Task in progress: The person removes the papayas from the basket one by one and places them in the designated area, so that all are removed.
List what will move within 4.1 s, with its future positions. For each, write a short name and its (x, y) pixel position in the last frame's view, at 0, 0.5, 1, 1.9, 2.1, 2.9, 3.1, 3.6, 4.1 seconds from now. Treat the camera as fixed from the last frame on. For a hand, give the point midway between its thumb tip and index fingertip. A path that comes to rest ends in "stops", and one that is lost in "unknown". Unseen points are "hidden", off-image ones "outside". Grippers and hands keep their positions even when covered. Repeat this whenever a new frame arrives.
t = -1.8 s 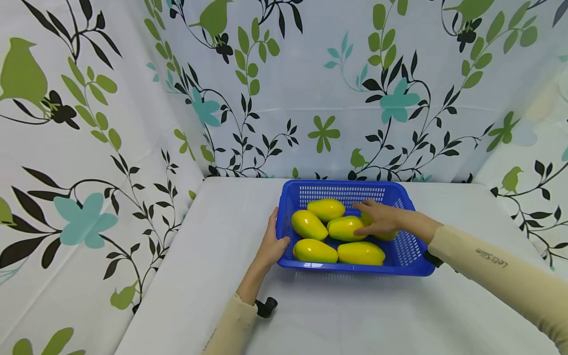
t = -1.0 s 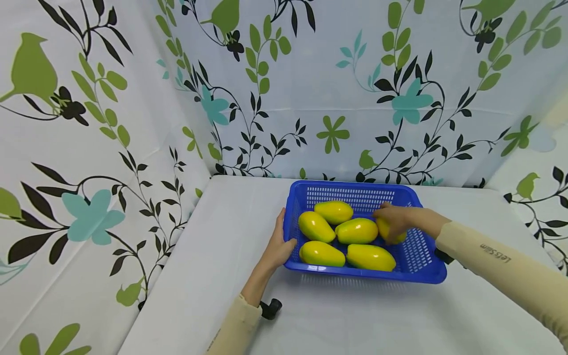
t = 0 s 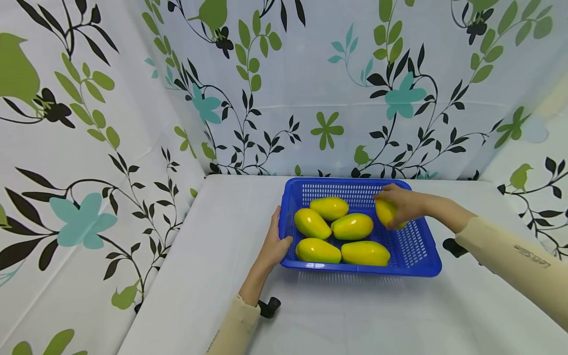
yellow papaya: (390, 212) (400, 206) (419, 199) (433, 216) (430, 218) (429, 223) stops
right hand: (374, 213) (385, 206) (403, 197) (416, 213) (414, 216) (414, 219) (415, 216) (416, 193) (378, 203)

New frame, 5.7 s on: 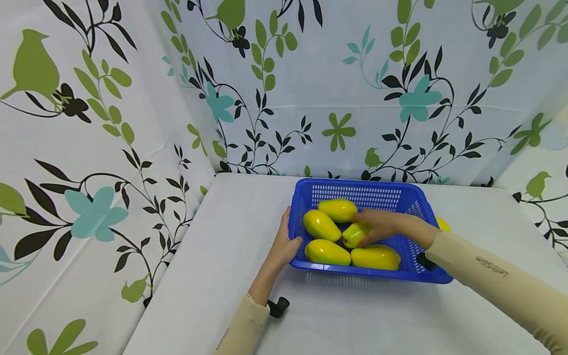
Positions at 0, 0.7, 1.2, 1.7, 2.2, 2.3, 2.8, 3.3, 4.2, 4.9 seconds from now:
yellow papaya: (359, 233) (359, 234) (369, 219) (391, 205) (413, 195) (418, 193) (437, 190) (446, 195) (442, 206) (442, 208)
right hand: (349, 233) (349, 233) (359, 219) (380, 204) (402, 194) (407, 192) (425, 188) (435, 191) (433, 202) (435, 203)

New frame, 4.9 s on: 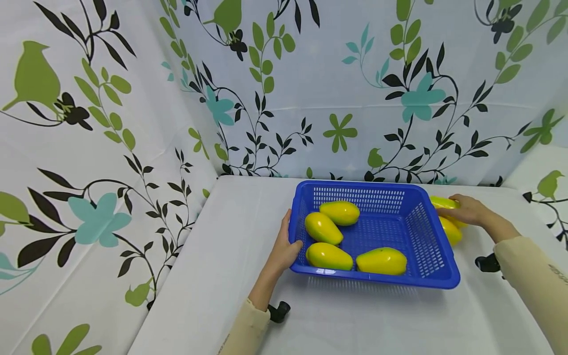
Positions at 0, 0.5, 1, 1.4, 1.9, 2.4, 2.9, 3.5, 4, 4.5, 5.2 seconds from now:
yellow papaya: (340, 213) (340, 213) (340, 213) (340, 213) (340, 213) (340, 213) (336, 214) (333, 213) (335, 215) (350, 210) (399, 198)
right hand: (440, 205) (438, 194) (413, 184) (378, 186) (350, 199) (331, 204) (326, 208) (327, 213) (330, 214) (347, 207) (395, 198)

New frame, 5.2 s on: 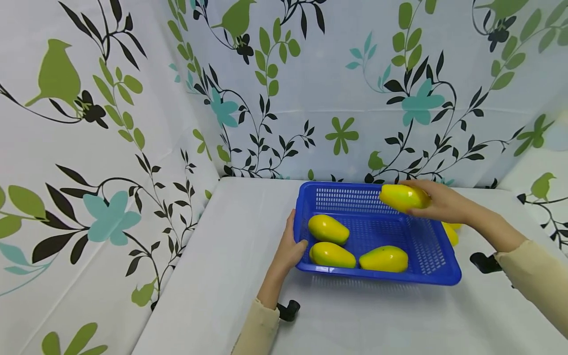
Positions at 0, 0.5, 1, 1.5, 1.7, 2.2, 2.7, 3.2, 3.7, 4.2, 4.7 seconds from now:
yellow papaya: (404, 197) (431, 194) (467, 191) (480, 205) (480, 211) (476, 217) (479, 221) stops
right hand: (398, 198) (424, 192) (459, 190) (477, 204) (477, 210) (471, 215) (466, 204) (444, 193) (417, 197) (390, 214) (377, 233)

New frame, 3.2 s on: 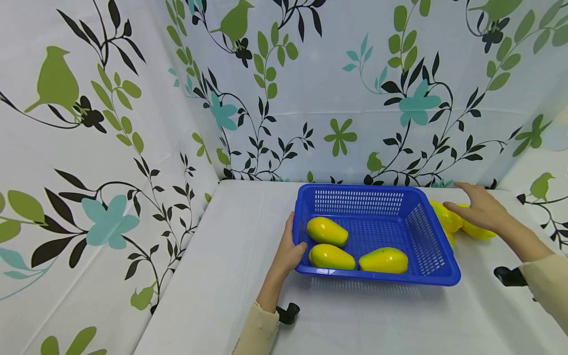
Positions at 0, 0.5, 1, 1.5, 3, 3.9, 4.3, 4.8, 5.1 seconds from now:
yellow papaya: (383, 260) (383, 260) (383, 260) (383, 260) (386, 256) (432, 227) (464, 229) (488, 243) (484, 254)
right hand: (443, 194) (416, 198) (389, 215) (376, 235) (375, 250) (424, 223) (456, 227) (479, 239) (474, 249)

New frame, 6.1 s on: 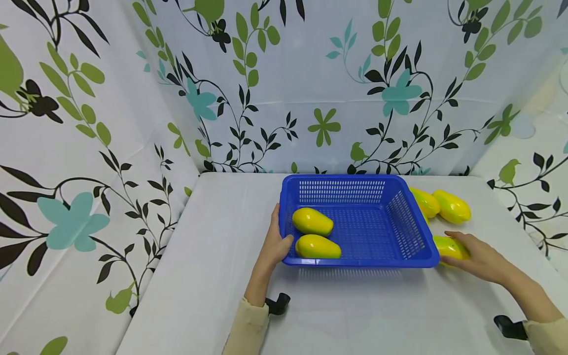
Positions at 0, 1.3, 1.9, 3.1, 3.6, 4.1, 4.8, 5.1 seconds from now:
yellow papaya: (312, 222) (312, 222) (312, 222) (311, 223) (312, 225) (325, 216) (366, 198) (383, 192)
right hand: (436, 245) (376, 190) (332, 195) (293, 221) (294, 224) (307, 214) (348, 194) (365, 185)

